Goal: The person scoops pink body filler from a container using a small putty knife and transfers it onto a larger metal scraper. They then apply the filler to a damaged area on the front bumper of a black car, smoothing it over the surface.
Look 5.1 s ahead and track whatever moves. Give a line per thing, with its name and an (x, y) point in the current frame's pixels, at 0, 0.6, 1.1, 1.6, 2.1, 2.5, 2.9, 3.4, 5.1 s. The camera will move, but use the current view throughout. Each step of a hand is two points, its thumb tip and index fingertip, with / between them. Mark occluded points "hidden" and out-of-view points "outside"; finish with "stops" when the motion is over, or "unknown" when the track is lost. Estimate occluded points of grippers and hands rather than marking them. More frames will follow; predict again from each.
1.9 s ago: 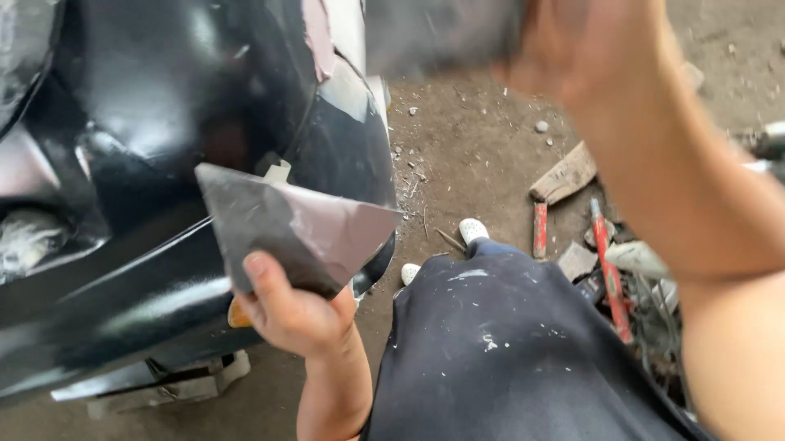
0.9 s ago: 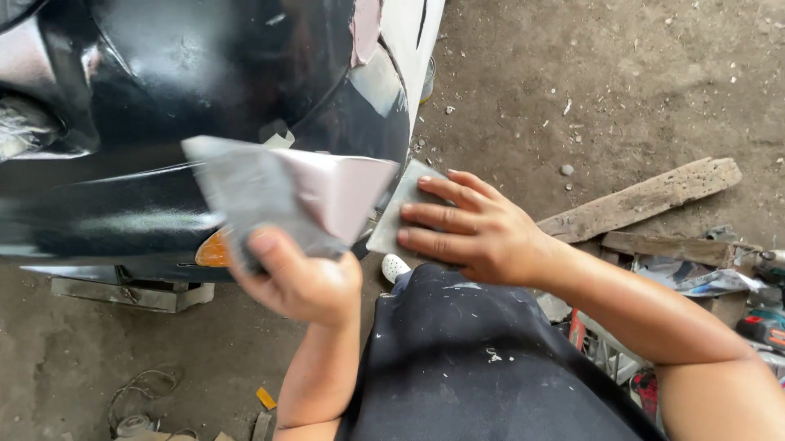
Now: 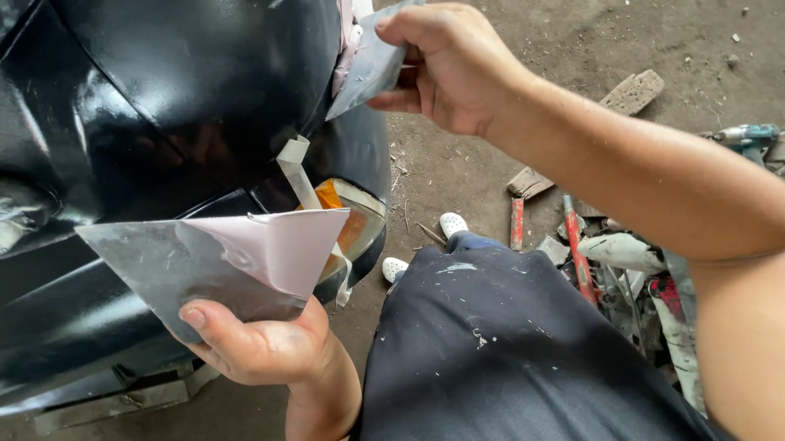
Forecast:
large trapezoid metal scraper: (215, 267) (181, 286) (259, 240) (387, 179) (385, 183) (381, 187) (315, 232) (263, 265) (267, 270)
small metal putty spreader: (374, 59) (398, 51) (426, 41) (485, 118) (472, 169) (489, 119) (463, 148) (398, 64) hidden
left hand: (188, 303)/(173, 246) (220, 314)/(141, 300) (228, 270)/(218, 225) (360, 200)/(350, 170) (397, 207)/(370, 180) (356, 205)/(343, 183) (323, 267)/(265, 242) (270, 302)/(219, 297) (246, 307)/(222, 276)

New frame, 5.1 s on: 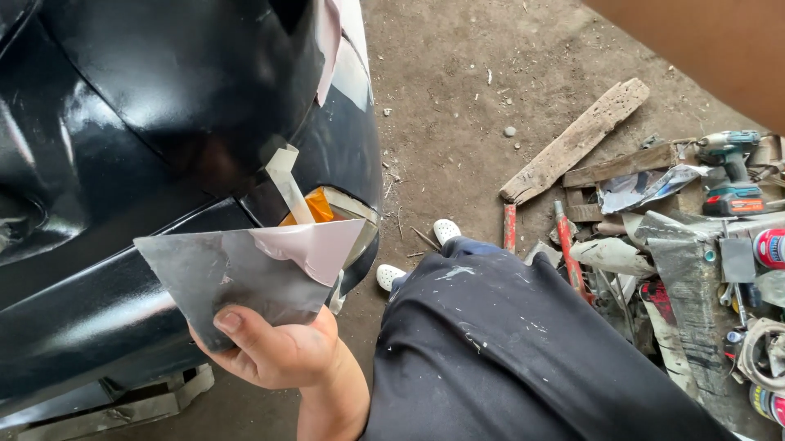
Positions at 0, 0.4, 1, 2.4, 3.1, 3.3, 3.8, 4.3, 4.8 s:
large trapezoid metal scraper: (248, 276) (283, 237) (282, 227) (279, 252) (289, 245) (303, 234) (346, 207) (361, 185) (331, 202)
small metal putty spreader: hidden (432, 27) (426, 27) (346, 84) (378, 97) (372, 77) (439, 161) (420, 154) (434, 96)
left hand: (225, 313)/(201, 282) (257, 269)/(238, 238) (253, 252)/(206, 209) (253, 275)/(218, 247) (269, 259)/(224, 233) (281, 249)/(228, 219) (333, 226)/(312, 205) (350, 201)/(324, 178) (314, 225)/(269, 197)

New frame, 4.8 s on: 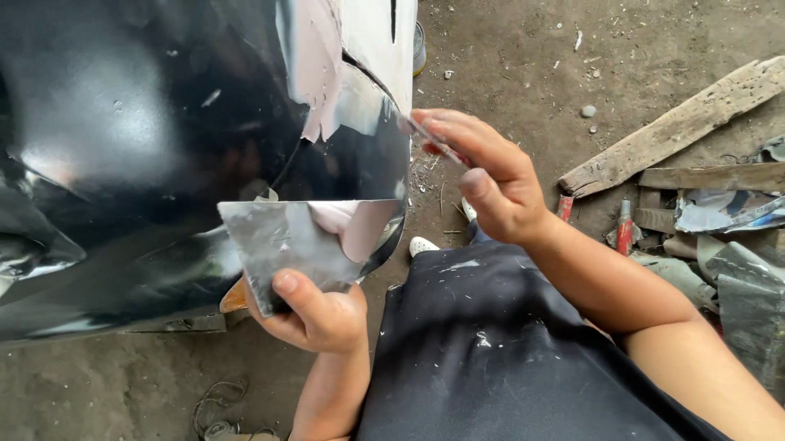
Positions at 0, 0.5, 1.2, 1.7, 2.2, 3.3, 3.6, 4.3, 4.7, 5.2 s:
large trapezoid metal scraper: (307, 245) (266, 261) (263, 258) (262, 258) (256, 256) (269, 280) (267, 283) (377, 213) (428, 204) (367, 233)
small metal putty spreader: (435, 141) (370, 72) (372, 105) (358, 88) (357, 88) (349, 104) (350, 114) (447, 226) (471, 205) (456, 225)
left hand: (279, 275)/(247, 233) (247, 289)/(215, 245) (244, 281)/(213, 240) (244, 281)/(210, 241) (236, 280)/(204, 243) (288, 278)/(227, 297) (286, 278)/(232, 304) (342, 223)/(344, 195) (419, 223)/(409, 197) (325, 243)/(327, 209)
right hand: (466, 167)/(429, 120) (376, 132)/(354, 103) (380, 161)/(356, 140) (367, 148)/(344, 123) (367, 147)/(343, 120) (362, 163)/(329, 149) (366, 168)/(323, 157) (483, 266)/(448, 245) (479, 257)/(445, 240) (504, 240)/(461, 210)

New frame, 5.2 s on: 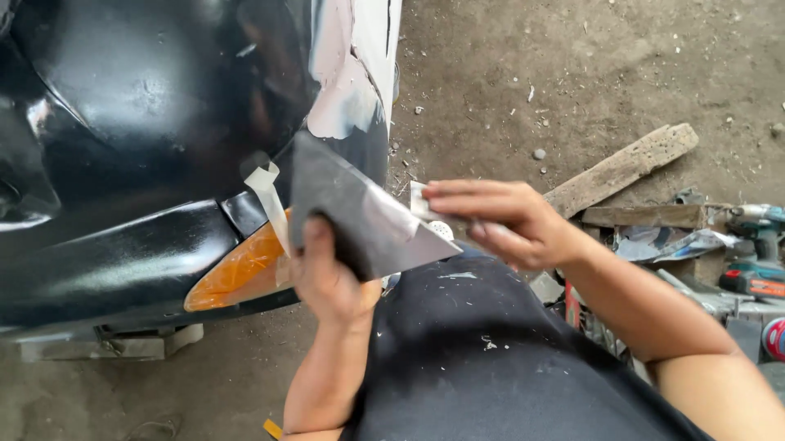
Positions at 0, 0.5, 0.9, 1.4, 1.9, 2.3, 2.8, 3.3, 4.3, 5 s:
large trapezoid metal scraper: (356, 217) (239, 253) (232, 250) (285, 250) (311, 244) (307, 245) (290, 222) (368, 194) (383, 223) (347, 219)
small metal putty spreader: (442, 208) (420, 82) (391, 69) (383, 67) (378, 51) (371, 33) (408, 178) (452, 189) (435, 168) (382, 120)
left hand: (315, 222)/(317, 193) (210, 271)/(202, 240) (179, 261)/(196, 226) (243, 252)/(271, 222) (274, 234)/(306, 216) (272, 239)/(301, 220) (252, 225)/(262, 188) (342, 207)/(337, 180) (362, 210)/(370, 204) (319, 206)/(321, 197)
right hand: (484, 223)/(447, 194) (441, 61)/(417, 41) (404, 54)/(389, 46) (389, 47)/(382, 36) (374, 15)/(372, 14) outside/(376, 5) (422, 188)/(400, 147) (450, 231)/(434, 213) (443, 183)/(434, 155) (396, 163)/(384, 104)

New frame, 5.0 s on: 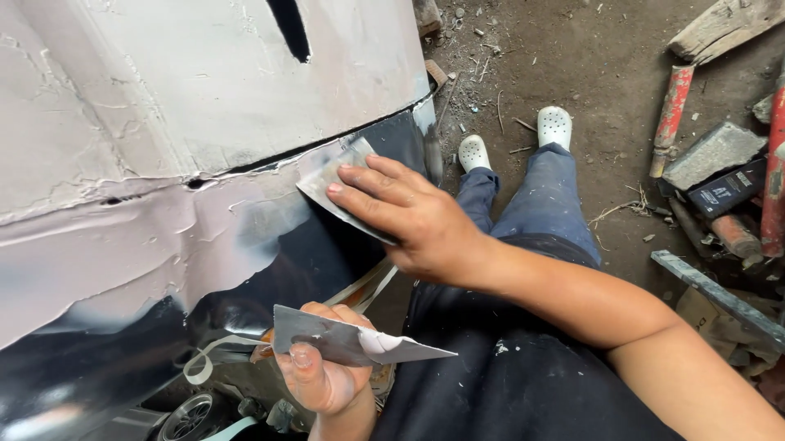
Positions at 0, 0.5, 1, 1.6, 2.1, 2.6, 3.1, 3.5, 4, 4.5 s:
large trapezoid metal scraper: (346, 341) (320, 365) (311, 370) (320, 322) (313, 328) (315, 324) (310, 315) (347, 280) (350, 275) (357, 263)
small metal putty spreader: (350, 190) (298, 197) (309, 209) (348, 173) (378, 157) (393, 146) (401, 143) (403, 133) (407, 135) (415, 139)
left hand: (303, 354)/(313, 318) (271, 382)/(295, 354) (267, 385)/(273, 350) (289, 344)/(279, 291) (286, 344)/(282, 308) (292, 343)/(316, 318) (282, 330)/(316, 312) (326, 294)/(312, 253) (330, 289)/(321, 253) (340, 275)/(334, 244)
right hand: (395, 225)/(337, 181) (343, 239)/(282, 192) (357, 250)/(296, 204) (376, 211)/(341, 167) (397, 197)/(369, 147) (412, 184)/(385, 138) (421, 177)/(394, 134) (422, 165)/(397, 127) (421, 169)/(402, 128) (436, 168)/(415, 123)

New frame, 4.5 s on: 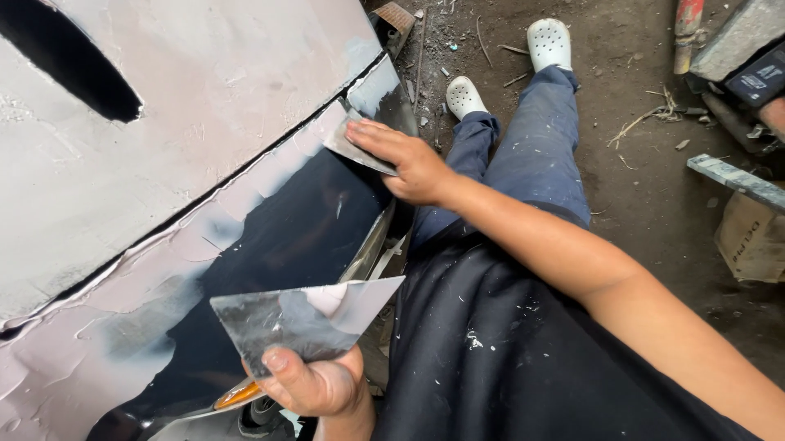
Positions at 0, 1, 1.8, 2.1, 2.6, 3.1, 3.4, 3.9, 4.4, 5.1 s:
large trapezoid metal scraper: (302, 322) (411, 299) (250, 342) (237, 387) (257, 339) (263, 357) (267, 358) (276, 356) (265, 352) (309, 259)
small metal putty spreader: (358, 142) (542, 242) (445, 220) (416, 135) (378, 126) (368, 135) (374, 120) (358, 132) (383, 121) (388, 120)
left hand: (277, 350)/(277, 303) (405, 311)/(384, 291) (253, 377)/(222, 344) (250, 308)/(219, 428) (270, 304)/(226, 366) (261, 338)/(225, 368) (235, 373)/(276, 342) (240, 366)/(289, 356) (271, 343)/(234, 370) (280, 295)/(259, 258)
right hand: (392, 165)/(351, 126) (567, 297)/(516, 285) (470, 227)/(415, 214) (419, 126)/(404, 110) (382, 134)/(371, 114) (377, 153)/(360, 116) (385, 137)/(369, 109) (363, 157)/(351, 117) (393, 131)/(373, 106) (438, 162)/(378, 113)

